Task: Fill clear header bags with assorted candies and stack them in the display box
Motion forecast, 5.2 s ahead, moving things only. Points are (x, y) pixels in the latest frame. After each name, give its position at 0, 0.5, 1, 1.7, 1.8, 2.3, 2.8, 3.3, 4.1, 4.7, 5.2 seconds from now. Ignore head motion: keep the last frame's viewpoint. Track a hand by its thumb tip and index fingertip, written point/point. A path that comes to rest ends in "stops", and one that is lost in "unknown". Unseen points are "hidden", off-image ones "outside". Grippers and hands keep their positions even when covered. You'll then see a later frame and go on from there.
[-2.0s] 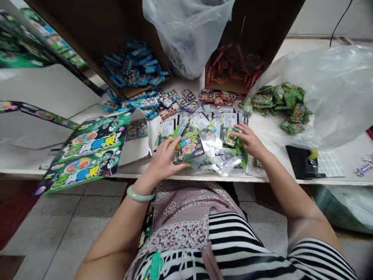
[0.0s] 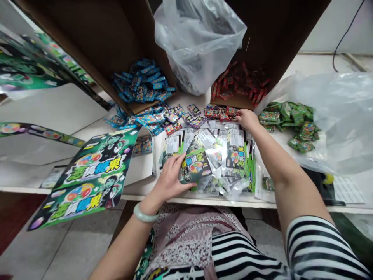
clear header bag with green and black card: (195, 166) (191, 164) (196, 169) (206, 176) (206, 177) (204, 174) (195, 169) (184, 166) (194, 172) (202, 176) (202, 169)
small red candy box: (233, 113) (234, 112) (231, 159) (233, 180) (231, 180) (219, 169) hidden hidden hidden hidden hidden
small purple candy box: hidden hidden hidden hidden hidden (198, 132) (197, 122) (201, 119) (231, 160) (222, 179) hidden
left hand: (195, 182)/(187, 152) (191, 179)/(181, 150) (197, 188)/(189, 156) (201, 193)/(199, 160) (204, 196)/(201, 162) (204, 191)/(195, 160) (196, 189)/(183, 156) (187, 183)/(173, 153) (195, 190)/(187, 159) (202, 195)/(198, 161) (202, 189)/(193, 156)
right hand: (237, 117)/(236, 113) (239, 111)/(236, 114) (235, 152)/(235, 146) (238, 193)/(224, 173) (234, 190)/(222, 171) (221, 181)/(215, 163) (200, 118)/(203, 116) (205, 118)/(209, 114) (226, 170)/(221, 145) (223, 188)/(210, 161) (219, 164)/(213, 154)

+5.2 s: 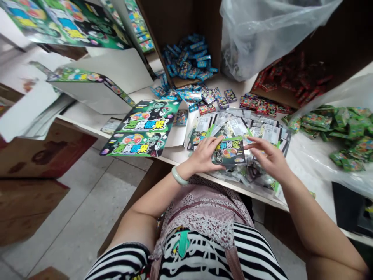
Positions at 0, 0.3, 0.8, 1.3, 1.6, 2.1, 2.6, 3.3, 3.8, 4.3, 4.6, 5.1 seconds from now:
clear header bag with green and black card: (229, 152) (220, 147) (205, 139) (218, 143) (224, 148) (227, 156) (229, 155) (224, 177) (226, 187) (228, 189) stops
small blue candy box: hidden hidden (195, 90) (252, 141) (252, 147) (255, 165) (253, 153) hidden hidden hidden hidden hidden
left hand: (224, 169)/(223, 137) (218, 169)/(212, 132) (205, 162)/(197, 125) (217, 162)/(213, 131) (220, 166)/(221, 136) (222, 172)/(227, 140) (222, 171)/(222, 140) (220, 168)/(218, 150) (219, 179)/(219, 162) (224, 167)/(224, 157) (230, 167)/(226, 166) (224, 172)/(225, 169)
right hand: (251, 149)/(246, 139) (218, 103)/(216, 103) (196, 91)/(202, 93) (255, 144)/(264, 142) (252, 162)/(248, 138) (258, 179)/(249, 154) (243, 166)/(243, 147) (238, 163)/(244, 148) (237, 172)/(240, 163) (243, 170)/(243, 162) (237, 169)/(241, 168) (239, 176)/(239, 174)

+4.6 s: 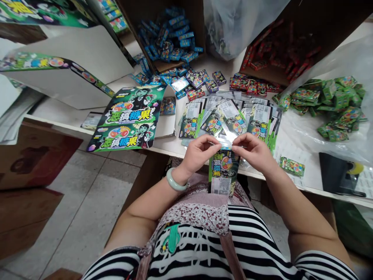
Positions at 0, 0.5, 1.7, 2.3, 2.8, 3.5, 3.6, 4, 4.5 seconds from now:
clear header bag with green and black card: (223, 170) (223, 169) (226, 166) (234, 169) (227, 169) (213, 169) (188, 155) (151, 168) (152, 109)
green printed display box with white inside: (133, 117) (133, 117) (133, 117) (133, 117) (133, 117) (133, 117) (133, 117) (139, 117) (144, 81)
left hand: (223, 146)/(219, 147) (218, 152)/(218, 150) (219, 148)/(219, 144) (231, 150)/(228, 147) (232, 149)/(226, 147) (205, 171)/(209, 161) (175, 172)/(180, 161) (139, 173)/(150, 163) (159, 118)/(165, 109)
right hand: (230, 148)/(235, 147) (233, 155)/(233, 153) (303, 149)/(297, 148) (282, 156)/(281, 157) (230, 144)/(234, 144) (221, 140)/(220, 141) (203, 127)/(202, 121) (161, 96)/(153, 91) (156, 73)/(166, 86)

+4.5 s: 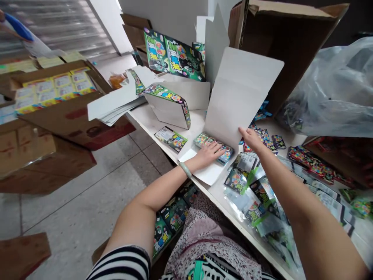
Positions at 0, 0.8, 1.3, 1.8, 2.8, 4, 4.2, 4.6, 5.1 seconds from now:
green printed display box with white inside: (224, 128) (221, 131) (207, 135) (210, 123) (209, 121) (235, 133) stops
clear header bag with green and black card: hidden hidden hidden (289, 188) (289, 192) (296, 218) (290, 209) (295, 202) (292, 205)
left hand: (216, 156)/(224, 150) (219, 144)/(218, 135) unknown
right hand: (237, 126)/(235, 134) (244, 149)/(246, 144) (233, 122)/(225, 128) (229, 121)/(226, 126) (312, 208)/(306, 203) (345, 219)/(341, 209) (314, 213)/(314, 212) (334, 215)/(317, 205) (313, 219)/(309, 219)

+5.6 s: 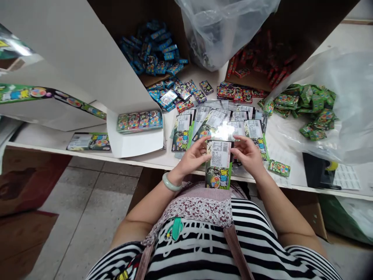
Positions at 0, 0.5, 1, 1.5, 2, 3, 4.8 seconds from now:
clear header bag with green and black card: (219, 162) (217, 166) (216, 170) (217, 170) (219, 167) (222, 167) (211, 132)
left hand: (213, 157)/(213, 138) (211, 147)/(211, 141) (211, 147)/(209, 152) (213, 152)/(213, 152) (215, 146)/(214, 147) (220, 147)/(217, 146) (198, 130)/(191, 126)
right hand: (230, 150)/(233, 139) (228, 148)/(229, 143) (223, 148)/(226, 150) (230, 156)/(227, 151) (286, 152)/(284, 149) (293, 152)/(291, 154) (314, 126)/(316, 129)

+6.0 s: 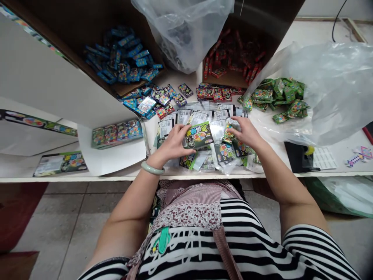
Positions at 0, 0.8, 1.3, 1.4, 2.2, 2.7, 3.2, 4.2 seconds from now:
clear header bag with green and black card: (198, 136) (198, 146) (198, 149) (198, 149) (198, 147) (198, 146) (187, 141) (186, 142)
small green candy box: (231, 131) (221, 153) (219, 147) (219, 146) (218, 145) (211, 141) hidden hidden
small red candy box: hidden hidden hidden hidden (222, 93) (222, 93) (225, 92) (225, 130)
left hand: (194, 151)/(192, 125) (193, 161)/(192, 132) (193, 165)/(194, 134) (192, 165)/(194, 135) (193, 164)/(192, 134) (197, 161)/(192, 133) (186, 155)/(176, 127) (187, 158)/(176, 131)
right hand: (228, 130)/(229, 119) (224, 161)/(212, 145) (222, 155)/(211, 142) (222, 155)/(212, 142) (220, 157)/(213, 142) (209, 151)/(202, 138) (224, 97)/(230, 96) (226, 138)/(225, 124)

